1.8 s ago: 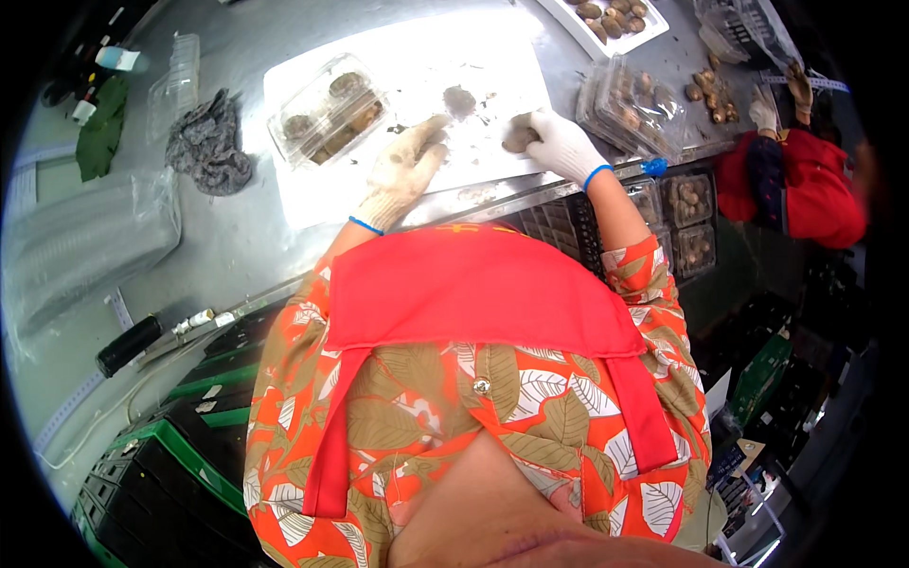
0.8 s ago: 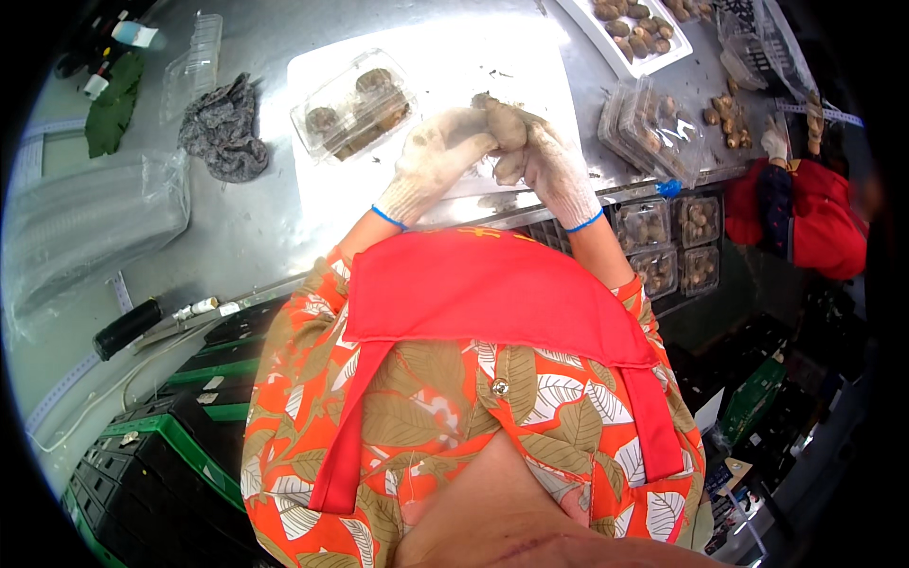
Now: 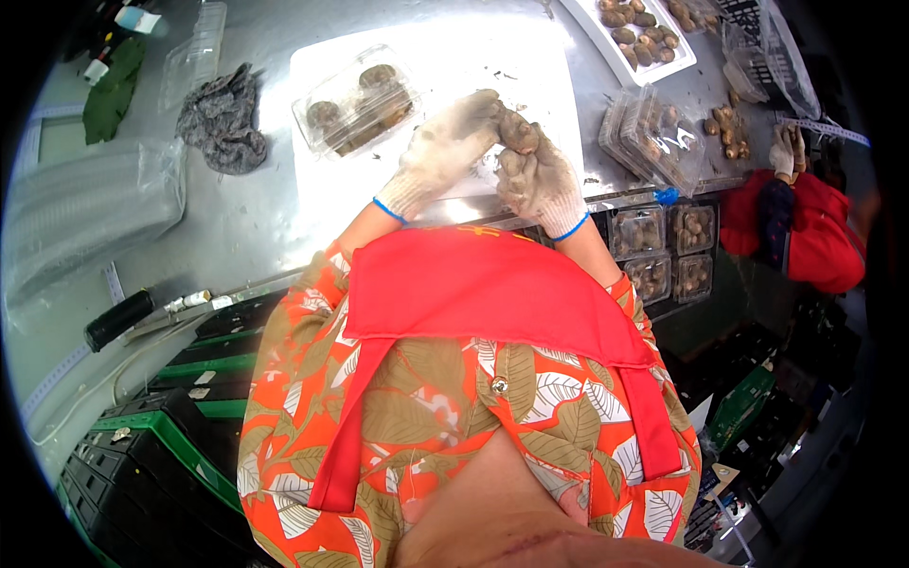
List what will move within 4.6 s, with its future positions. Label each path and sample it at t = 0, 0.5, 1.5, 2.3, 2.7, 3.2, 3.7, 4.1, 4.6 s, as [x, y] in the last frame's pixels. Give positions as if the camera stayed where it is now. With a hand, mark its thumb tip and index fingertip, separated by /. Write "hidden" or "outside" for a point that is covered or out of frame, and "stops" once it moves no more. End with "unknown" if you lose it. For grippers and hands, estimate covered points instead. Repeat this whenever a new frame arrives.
small brown taro: [517, 133] [495, 124] [441, 113] [461, 122] [466, 114] [458, 110] [435, 144] [341, 90] [350, 92]
left hand: [496, 132]/[490, 100] [482, 129]/[495, 111] [414, 98]/[444, 97] [452, 112]/[480, 115] [442, 106]/[473, 112] [427, 101]/[468, 102] [429, 144]/[430, 128] [348, 112]/[338, 79] [432, 125]/[431, 96]
right hand: [543, 128]/[512, 128] [525, 129]/[499, 139] [517, 121]/[503, 115] [486, 132]/[474, 123] [494, 115]/[491, 99] [512, 117]/[504, 121] [495, 137]/[491, 129] [512, 112]/[517, 88] [513, 109]/[504, 89]

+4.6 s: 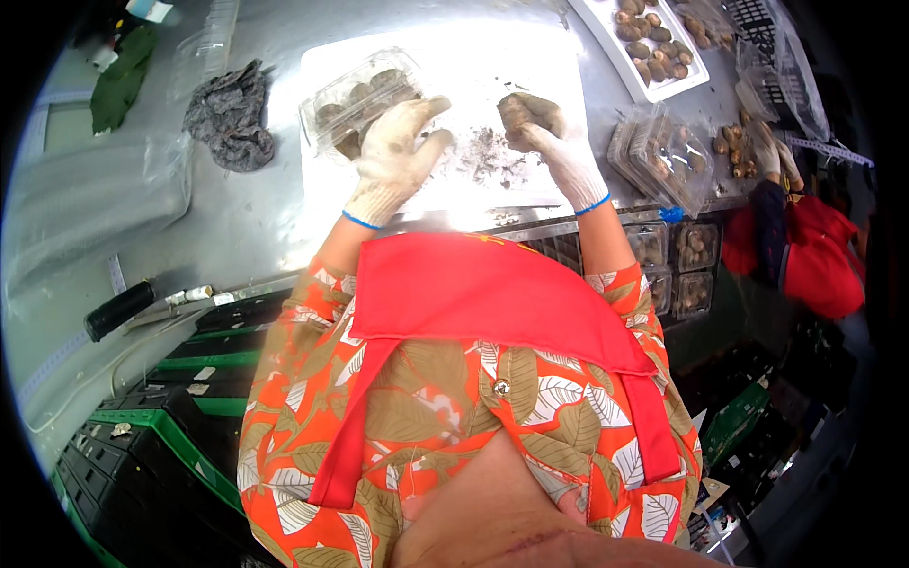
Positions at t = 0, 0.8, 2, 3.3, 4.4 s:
small brown taro: [514, 114] [505, 132] [462, 133] hidden hidden
clear plastic clamshell box: [364, 102] [364, 102] [364, 102] [360, 109] outside
left hand: [442, 134]/[442, 105] [499, 139]/[503, 110] [451, 114]/[478, 124] [305, 109]/[295, 107] outside
right hand: [523, 123]/[516, 100] [530, 113]/[516, 120] [526, 120]/[522, 119] [527, 147]/[526, 150] [524, 150]/[521, 153]

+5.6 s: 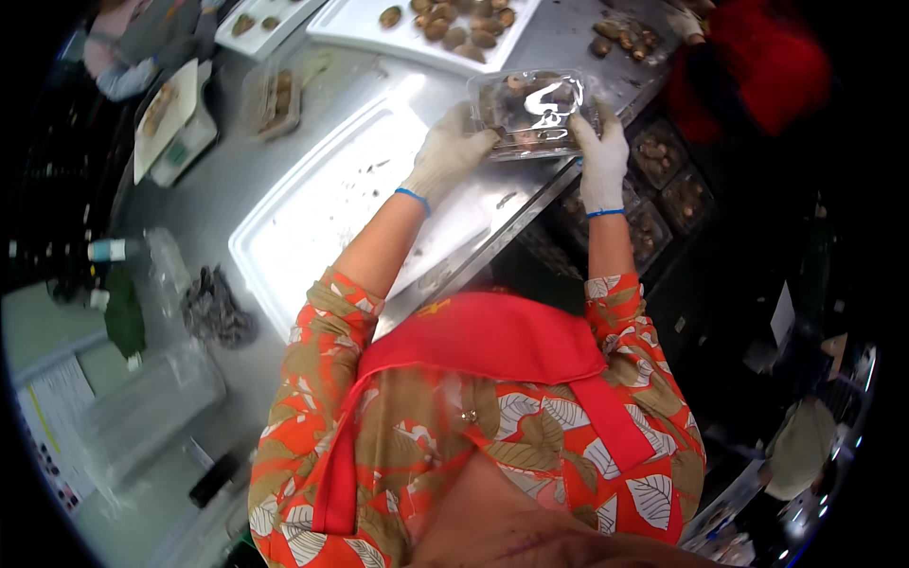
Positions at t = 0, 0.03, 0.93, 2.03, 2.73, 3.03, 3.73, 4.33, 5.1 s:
clear plastic clamshell box: [533, 114] [526, 112] [354, 217] [368, 217] [357, 212] stops
left hand: [490, 133]/[468, 114] [483, 139]/[459, 117] [330, 256]/[309, 238] [334, 252]/[312, 233] [387, 258]/[357, 214] [388, 257]/[358, 214] [403, 253]/[357, 209] [406, 249]/[363, 206] [408, 244]/[410, 206]
right hand: [575, 113]/[588, 98] [571, 115]/[584, 98] [399, 194]/[392, 180] [402, 182]/[400, 180] [390, 196]/[398, 199] [395, 205]/[398, 205] [415, 223]/[396, 203] [418, 230]/[396, 193] [427, 212]/[407, 191]

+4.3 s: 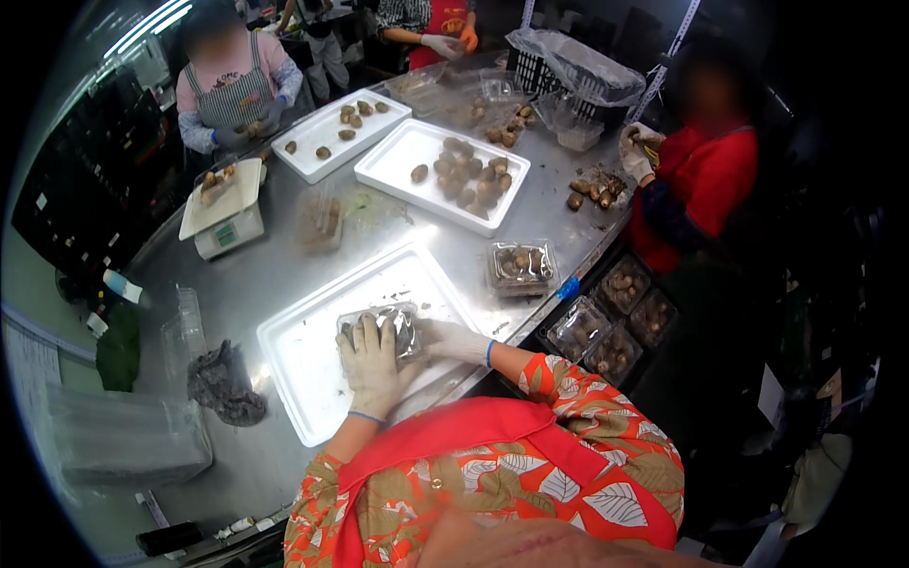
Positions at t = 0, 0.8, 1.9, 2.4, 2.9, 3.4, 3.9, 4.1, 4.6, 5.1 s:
clear plastic clamshell box: [381, 334] [382, 332] [383, 334] [385, 332] [381, 334] [389, 336] [374, 295] [383, 313] [346, 282] [237, 328]
left hand: [419, 360]/[389, 319] [420, 357]/[425, 325] [409, 346]/[425, 315] [358, 356]/[363, 323] [328, 285]/[325, 281] [341, 303]/[343, 309] [336, 310]/[336, 298] [356, 335]/[356, 327] [296, 301]/[299, 276] [230, 345]/[245, 349]
right hand: [426, 351]/[409, 321] [435, 336]/[419, 319] [429, 349]/[421, 334] [431, 356]/[422, 353] [432, 357]/[422, 344] [422, 322]/[430, 308] [416, 281]/[418, 272] [424, 299]/[429, 293] [385, 253]/[390, 239] [364, 283]/[366, 268]

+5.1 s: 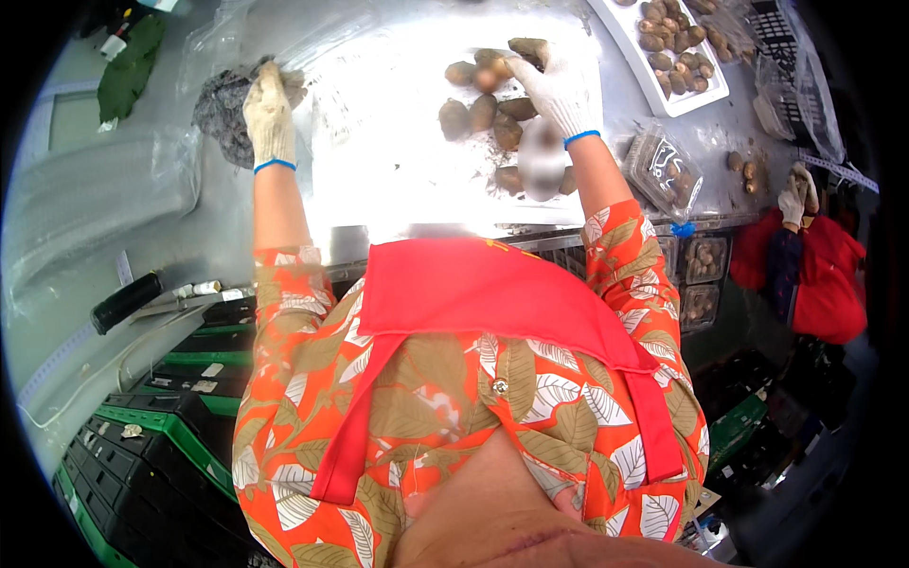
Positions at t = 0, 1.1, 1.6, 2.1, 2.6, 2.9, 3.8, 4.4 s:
clear plastic clamshell box: [291, 43] [341, 32] stops
oval taro with pale tip: [503, 65] [515, 63] [557, 70] [552, 73] [420, 99] [369, 86] stops
small brown taro: [544, 136] [544, 136] [544, 136] [544, 136] [544, 136] [544, 136] [532, 130] [482, 143]
left hand: [272, 63]/[291, 70] [340, 96]/[287, 74] [385, 139]/[381, 126] [376, 145]/[372, 138] [384, 145]/[376, 139] [390, 148]/[381, 135] [455, 153]/[461, 125] [487, 165]/[486, 120]
right hand: [509, 60]/[515, 44] [504, 72]/[529, 59] [590, 59]/[541, 40] [548, 81]/[532, 47] [441, 75]/[440, 70] [563, 87]/[559, 77] [555, 128]/[531, 91] [509, 134]/[485, 135]

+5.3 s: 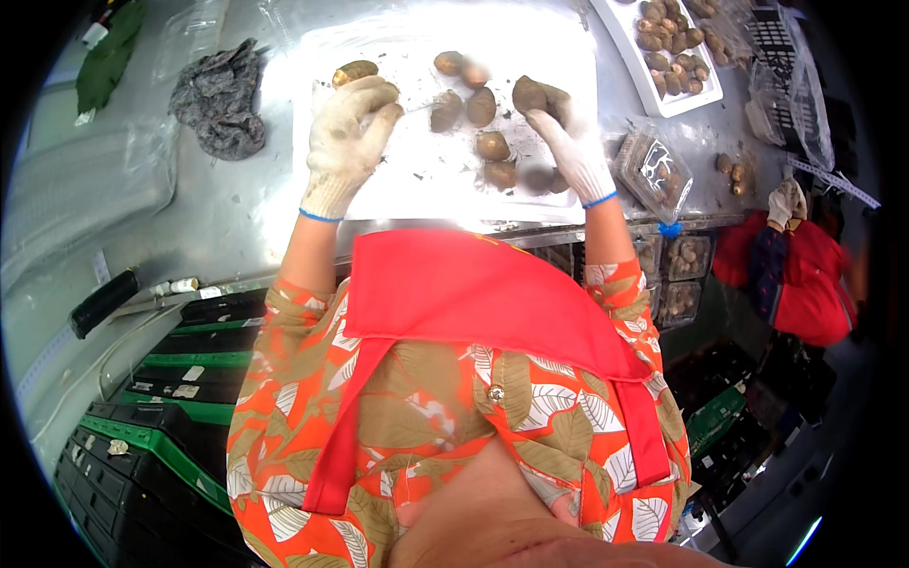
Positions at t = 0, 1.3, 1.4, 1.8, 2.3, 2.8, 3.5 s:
elongated brown taro: [530, 97] [363, 92] [346, 93] [350, 104] [354, 112] [359, 121] [359, 121]
small brown taro: [491, 145] [490, 145] [488, 145] [519, 126] [540, 128] [509, 131] [491, 134]
left hand: [396, 109]/[393, 94] [367, 105]/[364, 77] [340, 104]/[335, 77] [341, 114]/[341, 86] [402, 112]/[411, 93] [492, 137]/[506, 105] [485, 133]/[484, 110]
right hand: [528, 110]/[535, 91] [488, 154]/[506, 124] [483, 156]/[503, 122] [532, 123]/[517, 110] [568, 117]/[528, 119] [528, 124]/[494, 129] [508, 124]/[510, 121]

